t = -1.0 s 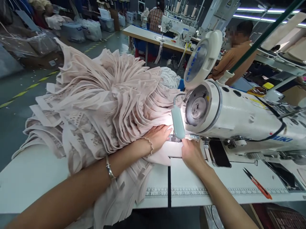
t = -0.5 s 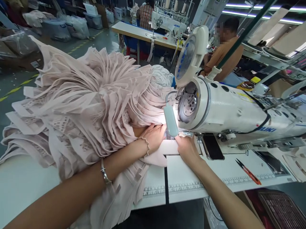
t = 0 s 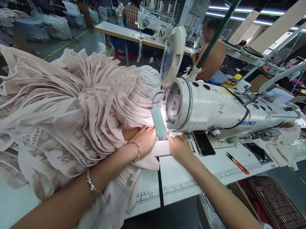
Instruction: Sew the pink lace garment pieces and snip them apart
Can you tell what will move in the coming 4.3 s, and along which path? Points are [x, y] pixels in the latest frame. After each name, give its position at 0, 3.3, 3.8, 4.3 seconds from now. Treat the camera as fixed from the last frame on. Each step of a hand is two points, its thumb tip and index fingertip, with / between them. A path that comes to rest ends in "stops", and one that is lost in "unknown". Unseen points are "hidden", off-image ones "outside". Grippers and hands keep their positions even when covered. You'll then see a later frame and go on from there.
left hand: [155, 136]/[158, 133] [153, 147]/[148, 149] [154, 145]/[147, 146] [147, 147]/[147, 145]

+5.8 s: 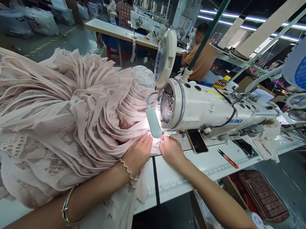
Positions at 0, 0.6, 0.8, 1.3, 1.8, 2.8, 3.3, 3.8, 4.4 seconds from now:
pink lace garment piece: [154, 145] [152, 141] [153, 141] [156, 144] [160, 148] [160, 147] [160, 146] [154, 145] [155, 146]
left hand: [146, 147]/[155, 140] [153, 153]/[160, 144] [154, 152]/[160, 144] [154, 148]/[156, 148] [158, 149]/[162, 143] [156, 146]/[160, 140] [154, 145]/[159, 141] [152, 139]/[156, 138] [152, 141]/[157, 140]
right hand: [162, 141]/[161, 140] [163, 142]/[161, 144] [163, 148]/[160, 141] [164, 142]/[157, 139] [168, 142]/[158, 137] [167, 143]/[159, 141] [167, 142]/[159, 140] [162, 142]/[158, 139] [167, 142]/[158, 139]

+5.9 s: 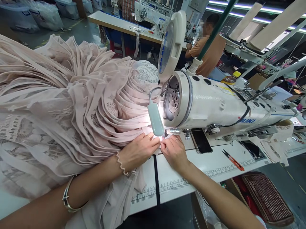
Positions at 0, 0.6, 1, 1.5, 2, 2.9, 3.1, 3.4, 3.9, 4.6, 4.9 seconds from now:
left hand: [153, 144]/[155, 147] [156, 144]/[155, 147] [155, 144]/[154, 149] [148, 143]/[159, 142] [151, 141]/[162, 137] [151, 140]/[149, 146] [147, 140]/[148, 142] [144, 135]/[146, 134] [147, 131]/[151, 129] [146, 132]/[149, 131] [147, 132]/[149, 131]
right hand: [163, 141]/[164, 149] [168, 143]/[163, 144] [169, 149]/[160, 145] [170, 144]/[160, 146] [170, 144]/[160, 142] [170, 141]/[159, 136] [171, 139]/[161, 134] [169, 134]/[163, 135] [175, 141]/[164, 137] [173, 141]/[161, 135] [172, 142]/[160, 134]

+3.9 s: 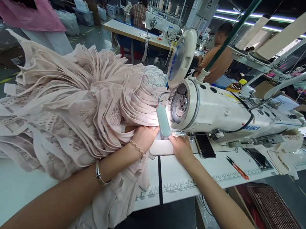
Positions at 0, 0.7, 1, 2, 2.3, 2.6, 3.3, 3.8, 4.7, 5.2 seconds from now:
right hand: [179, 144]/[168, 139] [177, 144]/[165, 136] [176, 144]/[165, 136] [168, 139]/[164, 139] [173, 136]/[177, 135] [178, 134]/[182, 130] [174, 146]/[173, 146] [172, 148]/[168, 146] [170, 143]/[168, 145] [170, 150]/[167, 141]

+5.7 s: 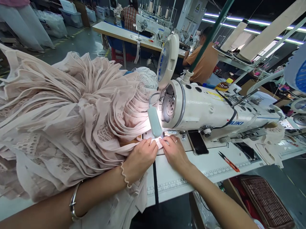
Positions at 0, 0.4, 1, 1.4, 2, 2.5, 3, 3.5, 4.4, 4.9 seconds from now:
left hand: [153, 149]/[156, 147] [156, 150]/[162, 143] [155, 148]/[163, 142] [156, 146]/[161, 140] [154, 145]/[159, 142] [153, 140]/[158, 140] [153, 137]/[157, 140] [155, 144]/[159, 145] [153, 143]/[157, 144] [155, 146]/[156, 145]
right hand: [164, 144]/[159, 140] [168, 141]/[158, 137] [169, 141]/[158, 137] [170, 142]/[159, 138] [169, 142]/[159, 139] [168, 142]/[157, 139] [170, 143]/[159, 136] [163, 144]/[161, 145] [164, 141]/[162, 146] unknown

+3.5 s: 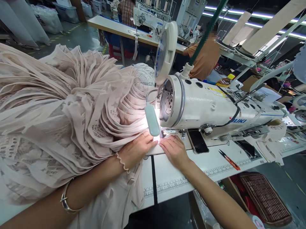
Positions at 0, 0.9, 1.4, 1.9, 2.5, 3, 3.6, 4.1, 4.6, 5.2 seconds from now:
left hand: [153, 144]/[157, 144] [151, 142]/[155, 144] [154, 145]/[154, 144] [154, 147]/[151, 149] [154, 141]/[154, 144] [155, 143]/[154, 146] [148, 147]/[153, 146] [150, 142]/[158, 141] [152, 137]/[158, 136] [152, 133]/[157, 131]

